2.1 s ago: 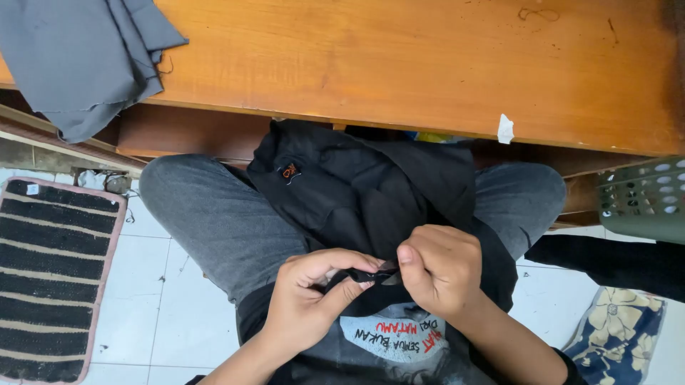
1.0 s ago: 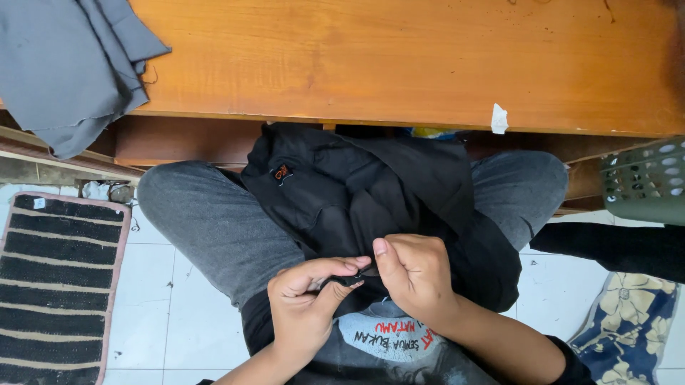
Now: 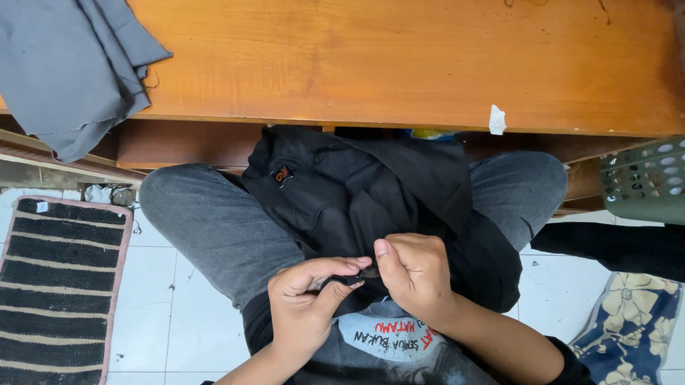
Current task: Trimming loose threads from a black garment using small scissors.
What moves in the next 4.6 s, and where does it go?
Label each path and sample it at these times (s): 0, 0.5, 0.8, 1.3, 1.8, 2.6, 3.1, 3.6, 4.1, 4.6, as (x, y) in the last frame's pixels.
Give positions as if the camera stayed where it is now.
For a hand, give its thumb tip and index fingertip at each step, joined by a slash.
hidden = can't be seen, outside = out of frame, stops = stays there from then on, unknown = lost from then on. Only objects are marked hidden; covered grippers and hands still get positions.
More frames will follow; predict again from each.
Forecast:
small thread scissors: (370, 272) (380, 266) (376, 276) (371, 287) (371, 285) (368, 285) (376, 276) (372, 275) (379, 267) (371, 267)
left hand: (358, 274)/(358, 272) (359, 275)/(359, 270) (354, 280)/(344, 280) (346, 276)/(347, 296) (346, 275)/(347, 295) (344, 275)/(348, 293) (345, 278)/(346, 288) (364, 283)/(346, 275) stops
right hand: (381, 241)/(403, 275) (388, 234)/(397, 270) (380, 239)/(411, 273) (372, 252)/(411, 279) (366, 253)/(409, 272) (365, 251)/(403, 276) (375, 244)/(410, 272) (386, 252)/(393, 269) (396, 243)/(405, 267) (388, 242)/(400, 262)

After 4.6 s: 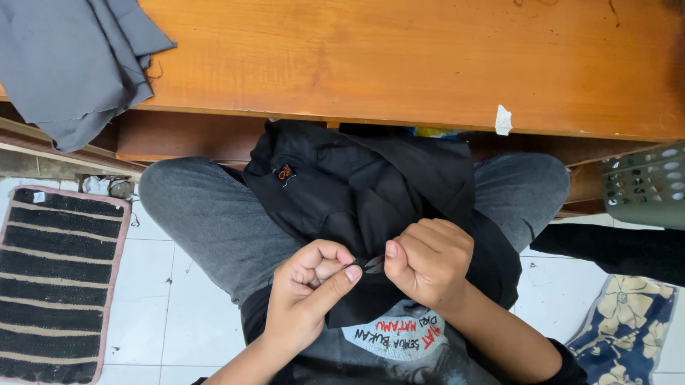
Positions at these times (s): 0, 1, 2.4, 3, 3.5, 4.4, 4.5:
black garment: (366, 199) (366, 201) (372, 202) (368, 208) (361, 213) (353, 218) (356, 216)
small thread scissors: (376, 264) (434, 245) (460, 239) (569, 258) (476, 246) (479, 222) (470, 234)
left hand: (356, 270)/(351, 270) (357, 272)/(348, 247) (337, 216)/(348, 211) (289, 222)/(342, 200) (258, 219)/(316, 194) (259, 232)/(310, 203) (261, 232)/(312, 202)
right hand: (394, 239)/(405, 260) (450, 277)/(427, 256) (427, 218)/(453, 251) (591, 244)/(580, 229) (466, 229)/(466, 241) (457, 209)/(450, 222) (431, 226)/(458, 246)

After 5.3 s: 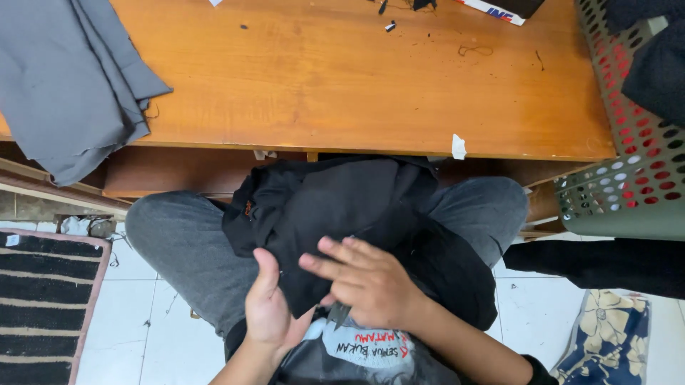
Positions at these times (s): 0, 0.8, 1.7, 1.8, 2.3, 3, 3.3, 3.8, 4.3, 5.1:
black garment: (337, 219) (349, 224) (351, 228) (353, 229) (359, 232) (347, 222) (345, 228) (340, 230) (335, 240) (344, 233)
small thread scissors: (339, 312) (466, 228) (465, 222) (465, 217) (477, 206) (493, 248) (410, 384) (431, 318) (440, 288) (356, 301)
left hand: (259, 250)/(315, 229) (271, 236)/(289, 224) (286, 273)/(319, 263) (305, 263)/(324, 244) (322, 270)/(344, 266) (320, 290)/(315, 224) (332, 295)/(315, 221) (344, 355)/(329, 263) (350, 325)/(354, 319) (352, 306)/(352, 305)
right hand: (321, 298)/(329, 290) (425, 250)/(467, 243) (419, 257)/(452, 240) (421, 248)/(452, 234) (446, 230)/(464, 222) (453, 232)/(483, 246) (350, 333)/(391, 346) (367, 320)/(417, 332) (470, 322)/(430, 288) (369, 295)/(367, 321)

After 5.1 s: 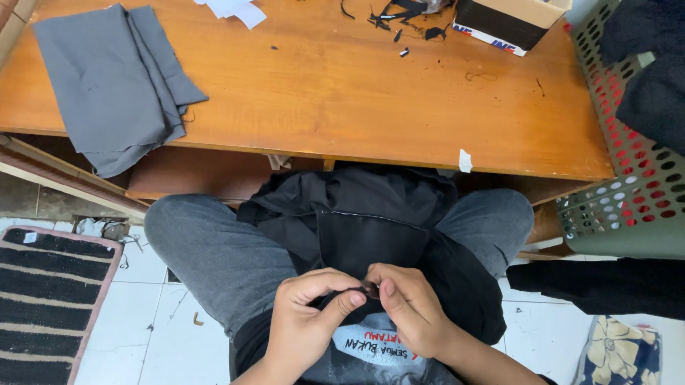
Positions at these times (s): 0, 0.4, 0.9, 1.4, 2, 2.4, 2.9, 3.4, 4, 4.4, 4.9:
small thread scissors: (370, 289) (371, 285) (371, 285) (376, 286) (398, 275) (414, 271) (418, 275) (439, 268) (402, 288) (393, 288) (406, 282)
left hand: (367, 294)/(366, 293) (368, 291)/(364, 291) (368, 287)/(367, 290) (368, 286)/(368, 291) (368, 286)/(377, 279) (369, 286)/(371, 284) (373, 293)/(373, 303) (362, 292)/(374, 305) (354, 290)/(370, 300) (354, 294)/(371, 301) (360, 293)/(371, 303)
right hand: (384, 280)/(380, 310) (384, 273)/(387, 304) (384, 272)/(380, 305) (387, 271)/(388, 303) (368, 285)/(356, 269) (383, 268)/(378, 275) (391, 273)/(384, 280) (438, 270)/(419, 264) (413, 296)/(398, 272) (401, 295)/(391, 274) (414, 285)/(405, 274)

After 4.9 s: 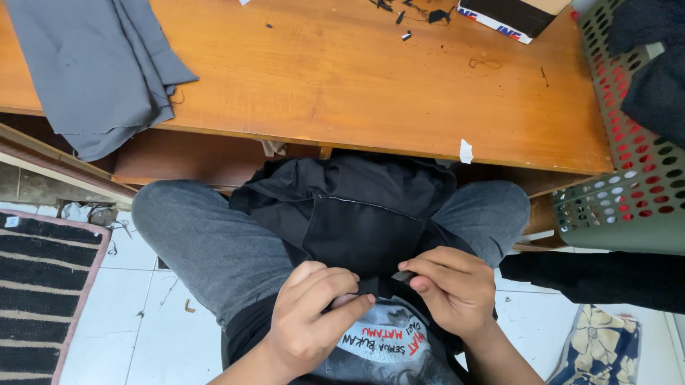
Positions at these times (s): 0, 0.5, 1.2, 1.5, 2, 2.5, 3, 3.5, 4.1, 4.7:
small thread scissors: (406, 277) (397, 290) (393, 294) (392, 294) (412, 300) (384, 291) (383, 290) (380, 289) (403, 271) (414, 282)
left hand: (358, 289)/(369, 299) (360, 285)/(366, 306) (356, 286)/(369, 307) (357, 287)/(369, 309) (374, 292)/(371, 286) (372, 297)/(368, 282) (372, 294)/(369, 280) (372, 294)/(369, 277) (363, 280)/(363, 255) (365, 288)/(355, 242)
right hand: (413, 280)/(403, 268) (409, 300)/(392, 276) (408, 299)/(387, 283) (404, 294)/(389, 284) (423, 304)/(400, 278) (398, 294)/(376, 280) (395, 288)/(372, 284) (390, 286)/(368, 290) (422, 285)/(383, 267) (391, 273)/(387, 287)

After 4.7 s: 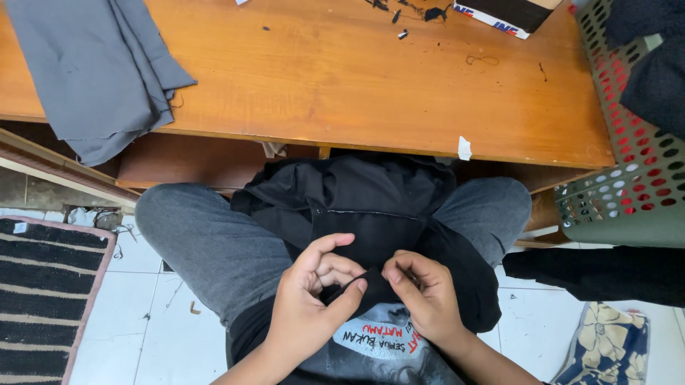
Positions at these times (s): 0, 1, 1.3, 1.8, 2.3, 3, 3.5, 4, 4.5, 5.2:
small thread scissors: (413, 278) (409, 268) (408, 274) (400, 279) (409, 284) (403, 282) (401, 307) (402, 293) (388, 281) (385, 280)
right hand: (390, 270)/(387, 284) (380, 272)/(383, 270) (383, 268)/(382, 274) (371, 276)/(371, 276) (385, 278)/(382, 286) (382, 273)/(376, 277) (388, 277)/(380, 280) (393, 299)/(391, 272) (381, 287)/(386, 269) (385, 283)/(383, 272)

